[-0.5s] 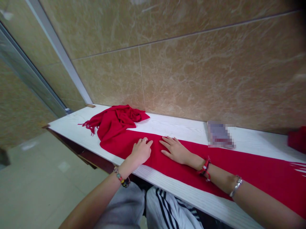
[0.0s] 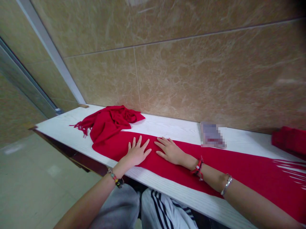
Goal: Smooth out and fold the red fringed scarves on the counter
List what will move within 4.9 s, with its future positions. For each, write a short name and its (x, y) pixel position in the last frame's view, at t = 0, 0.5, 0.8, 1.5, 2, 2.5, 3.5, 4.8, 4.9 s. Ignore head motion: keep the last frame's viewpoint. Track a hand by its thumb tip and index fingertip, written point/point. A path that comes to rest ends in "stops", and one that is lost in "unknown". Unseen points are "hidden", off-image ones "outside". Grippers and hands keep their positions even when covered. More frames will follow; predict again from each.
long red fringed scarf: (151, 155) (151, 155) (151, 155) (151, 155) (151, 155) (151, 155) (151, 155) (175, 158) (175, 158)
right hand: (156, 152)/(154, 142) (156, 152)/(155, 141) (168, 152)/(164, 142) (172, 160)/(170, 146) (224, 161)/(217, 146) (262, 165)/(253, 153) (237, 171)/(233, 152) (210, 189)/(208, 190) (212, 190)/(210, 191)

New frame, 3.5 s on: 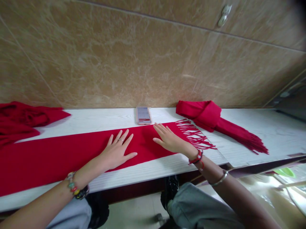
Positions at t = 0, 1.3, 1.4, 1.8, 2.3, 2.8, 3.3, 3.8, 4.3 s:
long red fringed scarf: (96, 153) (103, 151) (103, 151) (103, 151) (103, 150) (105, 149) (105, 151) (104, 152) (103, 153)
left hand: (136, 153)/(132, 136) (117, 168)/(118, 168) (115, 169)/(116, 169) (112, 169)/(115, 169) (112, 168)/(116, 165) (100, 162)/(116, 159) (98, 164)/(102, 164) (100, 165)/(102, 167) (101, 166)/(105, 169)
right hand: (153, 141)/(153, 128) (133, 166)/(135, 167) (134, 165)/(136, 167) (134, 165)/(137, 167) (133, 163)/(131, 164) (134, 162)/(128, 161) (135, 161)/(137, 163) (137, 161)/(137, 163) (139, 167)/(136, 167)

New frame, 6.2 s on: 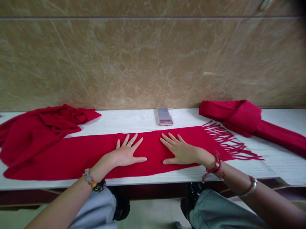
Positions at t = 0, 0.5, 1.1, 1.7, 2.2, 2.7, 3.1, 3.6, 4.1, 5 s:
long red fringed scarf: (128, 155) (128, 155) (128, 155) (127, 149) (126, 149) (126, 149) (126, 149) (126, 151) (126, 150) (130, 152)
left hand: (147, 159)/(141, 139) (149, 149)/(143, 134) (150, 162)/(147, 139) (134, 169)/(141, 165) (126, 164)/(136, 162) (132, 164)/(136, 165) (132, 163)/(135, 165) (129, 168)/(135, 170) (139, 166)/(143, 166) (138, 154)/(150, 153)
right hand: (162, 164)/(160, 139) (156, 152)/(156, 135) (169, 152)/(165, 134) (156, 164)/(150, 164) (157, 162)/(151, 159) (157, 163)/(151, 160) (153, 162)/(154, 165) (155, 168)/(155, 168) (158, 172)/(149, 171) (158, 172)/(149, 169)

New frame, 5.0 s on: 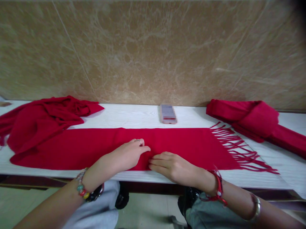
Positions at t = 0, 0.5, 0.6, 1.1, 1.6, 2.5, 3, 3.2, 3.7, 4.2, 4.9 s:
left hand: (139, 151)/(151, 151) (143, 145)/(155, 140) (144, 139)/(147, 132) (141, 155)/(146, 140) (121, 165)/(132, 162) (121, 168)/(126, 170) (128, 184)/(131, 177) (128, 181)/(131, 177) (128, 180)/(132, 179) (122, 146)/(130, 141) (132, 149)/(130, 133)
right hand: (158, 171)/(149, 168) (157, 172)/(149, 169) (157, 173)/(149, 169) (160, 172)/(147, 166) (143, 166)/(142, 166) (140, 175)/(138, 173) (141, 165)/(132, 167) (146, 152)/(137, 145) (138, 139)/(132, 131) (143, 141)/(139, 129) (210, 135)/(207, 128)

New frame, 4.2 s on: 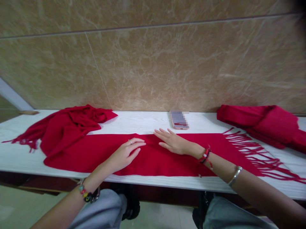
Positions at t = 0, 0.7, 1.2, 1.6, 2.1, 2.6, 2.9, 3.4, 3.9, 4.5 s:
long red fringed scarf: (142, 155) (142, 155) (142, 155) (142, 155) (144, 152) (145, 151) (145, 151) (144, 152) (158, 144) (191, 150)
left hand: (140, 148)/(147, 144) (147, 153)/(144, 137) (159, 171)/(156, 142) (158, 172)/(156, 142) (172, 134)/(170, 132) (174, 134)/(172, 135) (171, 133)/(172, 134) (168, 133)/(168, 133) (190, 115)/(188, 113) (228, 129)/(229, 129)
right hand: (158, 144)/(153, 134) (225, 139)/(220, 133) (176, 171)/(175, 148) (244, 160)/(237, 154) (183, 172)/(178, 171) (182, 170)/(183, 172) (181, 168)/(175, 165) (181, 170)/(180, 176) (216, 158)/(203, 153) (276, 169)/(258, 163)

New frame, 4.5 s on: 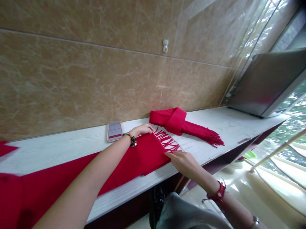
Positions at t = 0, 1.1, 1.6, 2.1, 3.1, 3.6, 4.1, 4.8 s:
long red fringed scarf: (124, 164) (94, 178) (94, 178) (84, 171) (80, 176) (79, 174) (79, 176) (76, 180)
left hand: (151, 134)/(154, 133) (112, 164)/(113, 151) (89, 194)/(102, 163) (57, 197)/(83, 184) (80, 210)/(80, 206) (86, 191)/(93, 191) (86, 200)/(90, 199) (88, 208)/(93, 204)
right hand: (172, 157)/(166, 156) (134, 152)/(134, 142) (120, 156)/(117, 146) (109, 190)/(102, 179) (111, 186)/(106, 179) (111, 187)/(109, 180) (110, 187)/(110, 186) (111, 195)/(113, 195)

